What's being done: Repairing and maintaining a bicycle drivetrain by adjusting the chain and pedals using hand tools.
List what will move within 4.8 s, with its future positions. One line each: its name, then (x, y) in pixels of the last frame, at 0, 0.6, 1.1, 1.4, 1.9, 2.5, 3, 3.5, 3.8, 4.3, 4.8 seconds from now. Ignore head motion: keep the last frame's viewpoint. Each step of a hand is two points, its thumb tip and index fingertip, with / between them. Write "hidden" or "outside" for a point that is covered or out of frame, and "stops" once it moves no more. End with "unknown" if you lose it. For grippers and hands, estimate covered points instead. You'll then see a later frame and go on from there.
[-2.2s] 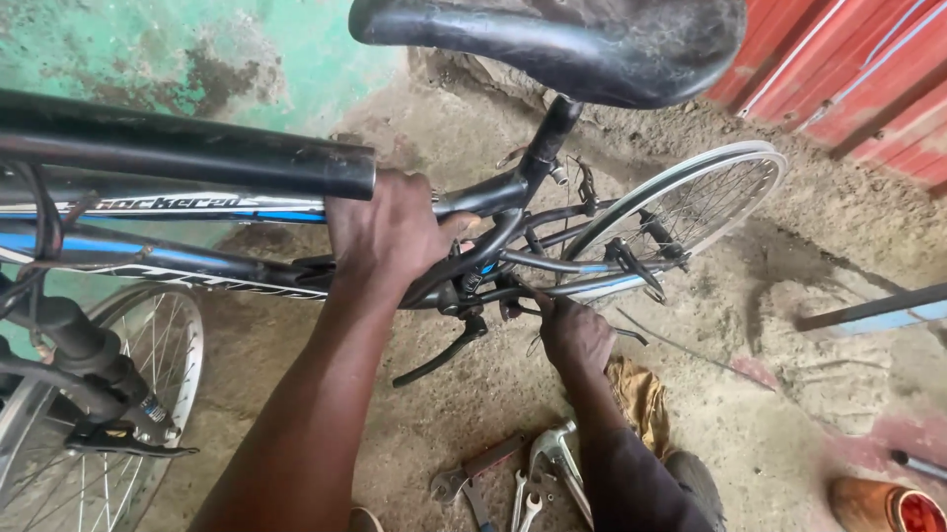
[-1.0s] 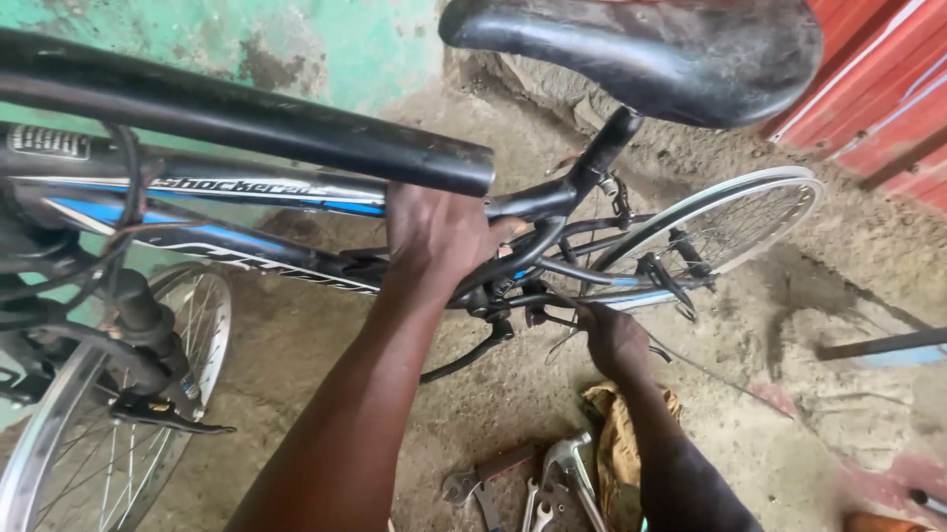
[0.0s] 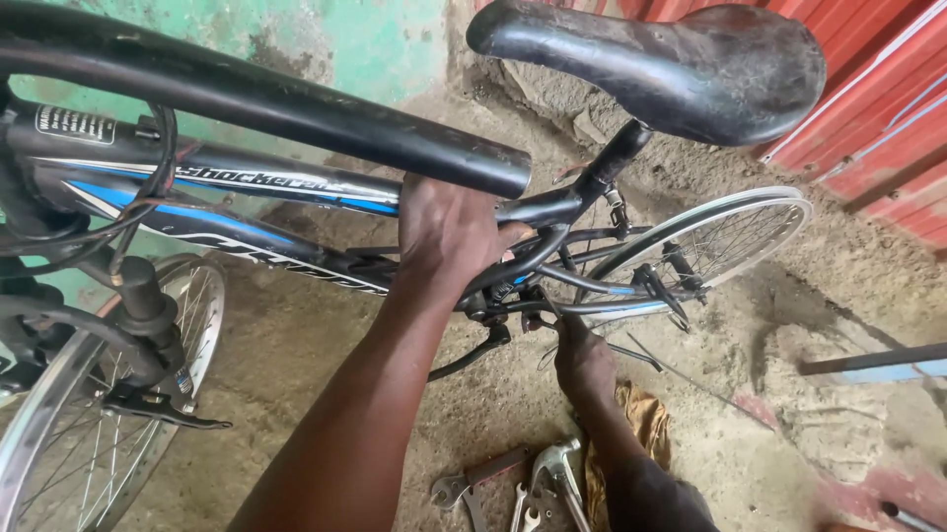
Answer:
left hand: (517, 226)/(482, 192) (517, 221)/(478, 196) (518, 223)/(476, 191) (521, 223)/(475, 199) (522, 222)/(478, 196) (520, 222)/(475, 203) (519, 224)/(470, 213) stops
right hand: (557, 322)/(554, 325) (555, 322)/(555, 289) (550, 319)/(541, 285) (544, 314)/(528, 284) (552, 317)/(542, 297) (547, 313)/(539, 280) (538, 317)/(535, 284) (546, 308)/(541, 283) (545, 303)/(542, 289) (536, 294)/(537, 287) (535, 299)/(529, 291)

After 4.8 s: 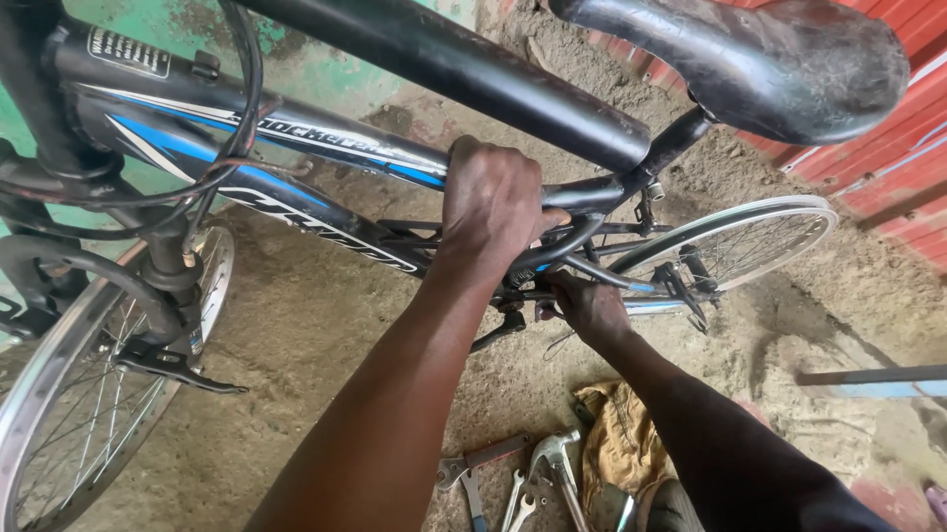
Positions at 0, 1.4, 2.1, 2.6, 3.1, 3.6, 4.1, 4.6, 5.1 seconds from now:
L-shaped hex key: hidden hidden (574, 362) (552, 358) (537, 356) (542, 360) (559, 314) (548, 356) (556, 343)
left hand: (551, 212)/(500, 195) (558, 211)/(504, 195) (565, 210)/(505, 192) (561, 211)/(505, 191) (562, 208)/(506, 191) (565, 205)/(508, 195) (560, 210)/(513, 193) (563, 210)/(506, 190) (563, 194)/(530, 170)
right hand: (548, 289)/(543, 281) (558, 282)/(554, 272) (551, 287)/(549, 276) (550, 286)/(550, 285) (546, 285)/(546, 286) (549, 282)/(565, 282) (555, 321)/(562, 313) (534, 306)/(553, 266) (525, 309)/(556, 265)

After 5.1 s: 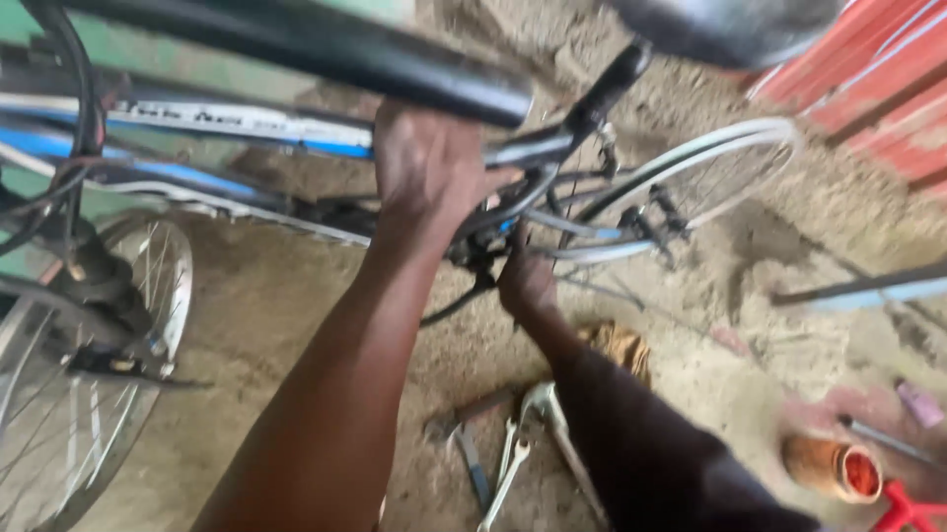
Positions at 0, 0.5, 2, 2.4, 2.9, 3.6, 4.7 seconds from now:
steel claw hammer: (547, 414) (547, 414) (573, 302) (592, 357) (687, 380) (667, 367) (529, 312)
left hand: (511, 146)/(478, 124) (529, 167)/(458, 153) (536, 146)/(473, 135) (520, 144)/(468, 142) (533, 154)/(464, 126) (532, 150)/(464, 143) (532, 156)/(460, 124)
right hand: (497, 271)/(523, 223) (567, 309)/(576, 291) (559, 341)/(555, 323) (581, 386)/(568, 362) (643, 397)/(636, 378) (626, 383)/(614, 381) (515, 352)/(513, 373)

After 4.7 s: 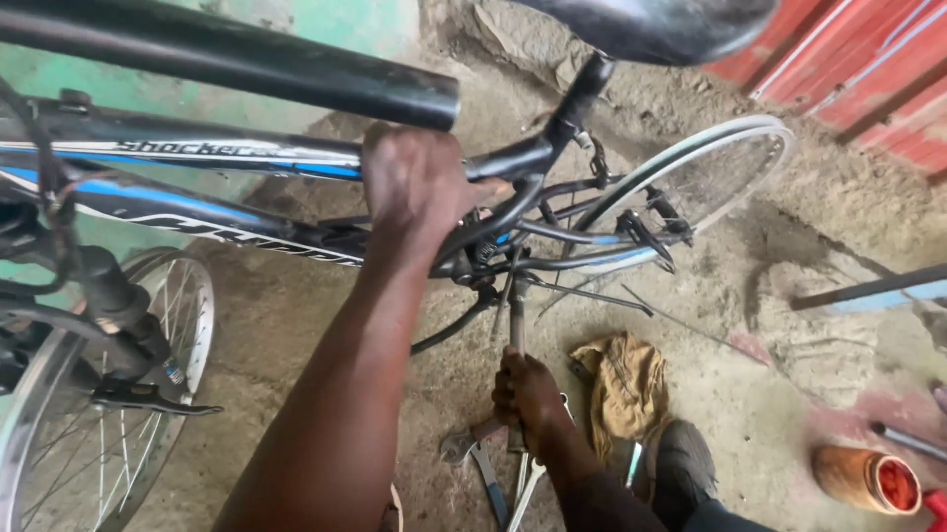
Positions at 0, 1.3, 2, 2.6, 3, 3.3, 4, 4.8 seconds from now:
L-shaped hex key: (503, 296) (503, 296) (512, 275) (516, 266) (454, 380) (418, 446) stops
steel claw hammer: (516, 318) (553, 444) (562, 430) stops
left hand: (510, 169)/(439, 144) (498, 183)/(446, 169) (518, 176)/(463, 128) (498, 179)/(448, 159) (514, 156)/(446, 137) (505, 169)/(431, 177) (487, 185)/(426, 165) (494, 188)/(416, 177)
right hand: (509, 358)/(508, 378) (540, 439)/(553, 420) (516, 296)/(495, 305) (515, 276)/(499, 288) (517, 383)/(509, 404) (616, 342)/(639, 329) (632, 366)/(633, 324) (603, 298)/(618, 295)

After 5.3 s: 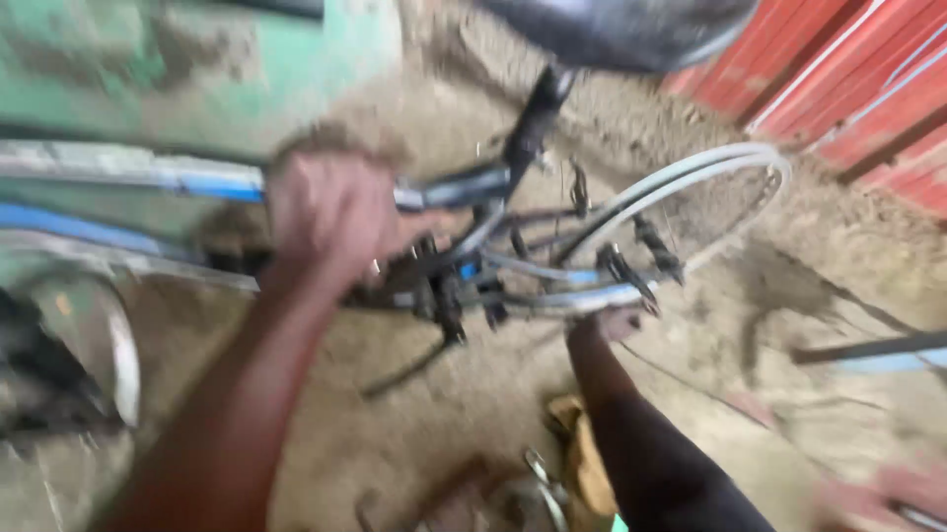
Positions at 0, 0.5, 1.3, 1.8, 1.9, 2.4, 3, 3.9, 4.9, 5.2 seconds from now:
black and blue bicycle: (400, 248) (421, 257) (409, 299) (428, 287) (431, 275) (445, 251) (441, 269) (448, 266) (341, 348) (300, 347)
left hand: (452, 224)/(372, 207) (463, 221)/(392, 211) (416, 269)/(359, 265) (417, 253)/(388, 239) (426, 245)/(390, 230) (459, 230)/(401, 213) (454, 228)/(386, 214) (472, 248)/(411, 220) (233, 419)/(303, 372) outside/(77, 312)
right hand: (657, 324)/(648, 313) (638, 354)/(653, 335) (610, 316)/(629, 295) (602, 327)/(633, 321) (597, 331)/(630, 334) (581, 331)/(602, 345) (588, 348)/(607, 351) (514, 378)/(515, 387) (881, 232)/(758, 268) (705, 302)/(654, 322)

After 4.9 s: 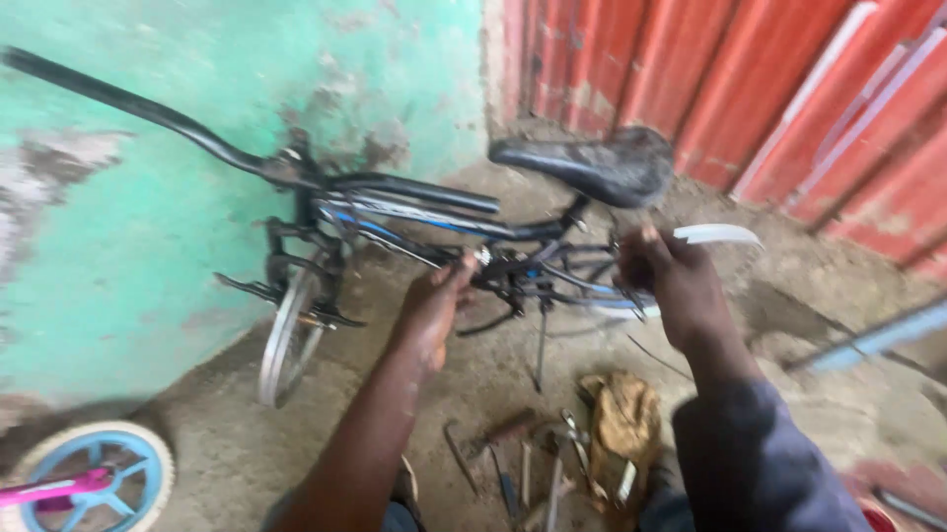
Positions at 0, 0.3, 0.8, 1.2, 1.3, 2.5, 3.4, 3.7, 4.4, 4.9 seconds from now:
black and blue bicycle: (488, 259) (478, 254) (467, 244) (458, 262) (452, 260) (485, 248) (465, 240) (449, 236) stops
left hand: (468, 263)/(467, 272) (384, 242)/(403, 239) (406, 216)/(449, 219) (271, 269)/(289, 267) (289, 272)/(299, 270) (266, 247)/(337, 246) (319, 232)/(334, 229) (320, 220)/(333, 216) stops
right hand: (644, 233)/(623, 246) (596, 246)/(589, 259) (557, 236)/(554, 245) (629, 244)/(639, 243) (637, 243)/(649, 239) (648, 243)/(669, 235) (510, 326)/(500, 331) (536, 350)/(503, 348) (577, 331)/(582, 319) (492, 421)/(482, 430)

